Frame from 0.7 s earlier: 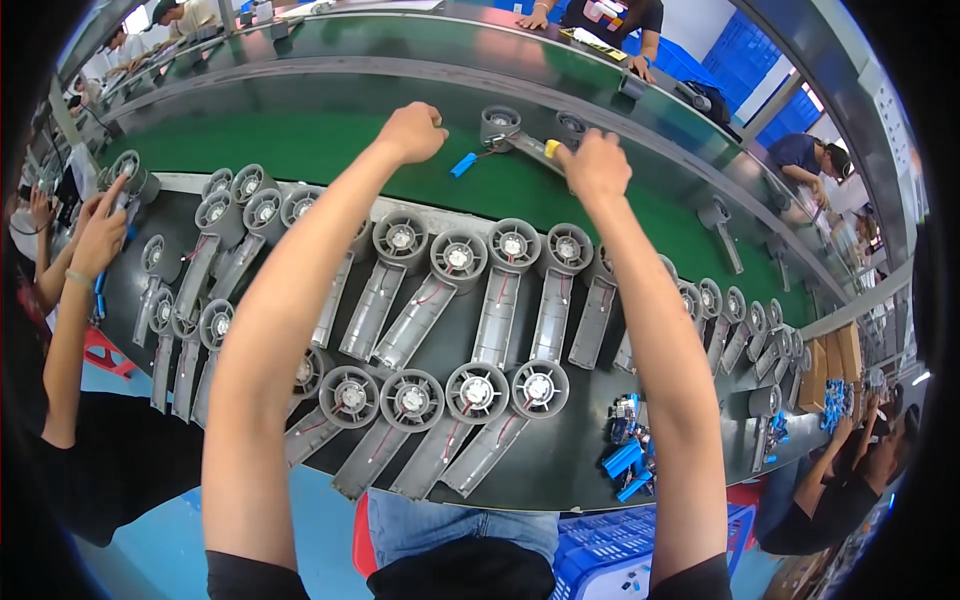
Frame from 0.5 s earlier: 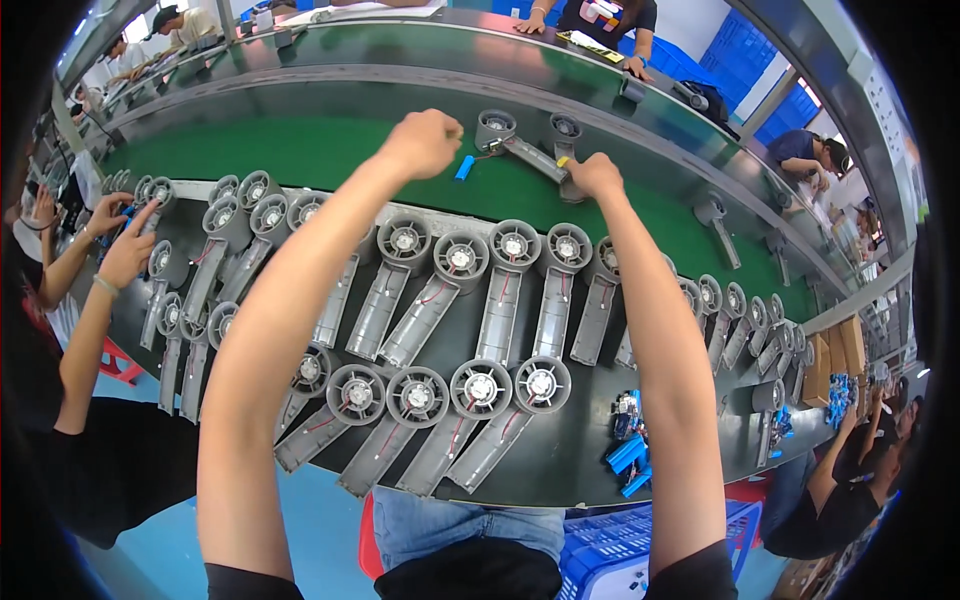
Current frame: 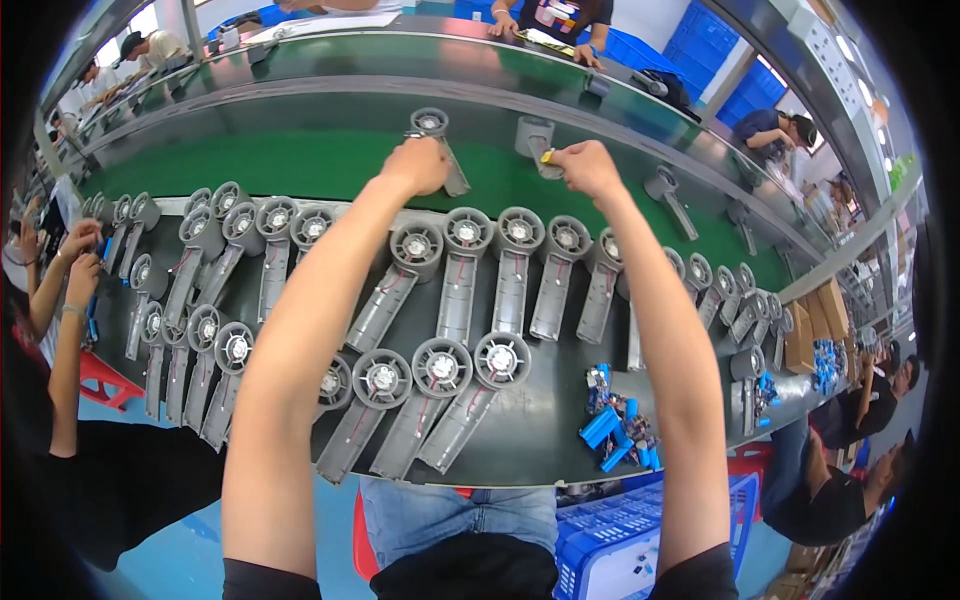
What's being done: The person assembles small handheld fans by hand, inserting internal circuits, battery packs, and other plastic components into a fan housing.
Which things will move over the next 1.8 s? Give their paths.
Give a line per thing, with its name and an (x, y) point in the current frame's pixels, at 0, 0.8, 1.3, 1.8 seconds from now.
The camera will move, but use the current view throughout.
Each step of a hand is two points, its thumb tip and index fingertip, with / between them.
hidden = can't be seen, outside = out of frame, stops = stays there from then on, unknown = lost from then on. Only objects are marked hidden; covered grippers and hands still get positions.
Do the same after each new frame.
gray fan housing with wired blue battery: (439, 148) (426, 177) stops
gray fan housing with motor: (538, 147) (566, 434) stops
blue battery with circuit board: hidden hidden (665, 401) (714, 438)
left hand: (446, 167)/(445, 162) (557, 430)/(548, 387) (552, 429)/(549, 389) (548, 433)/(551, 400)
right hand: (548, 157)/(555, 170) (626, 428)/(626, 417) (692, 394)/(685, 390) (737, 414)/(721, 410)

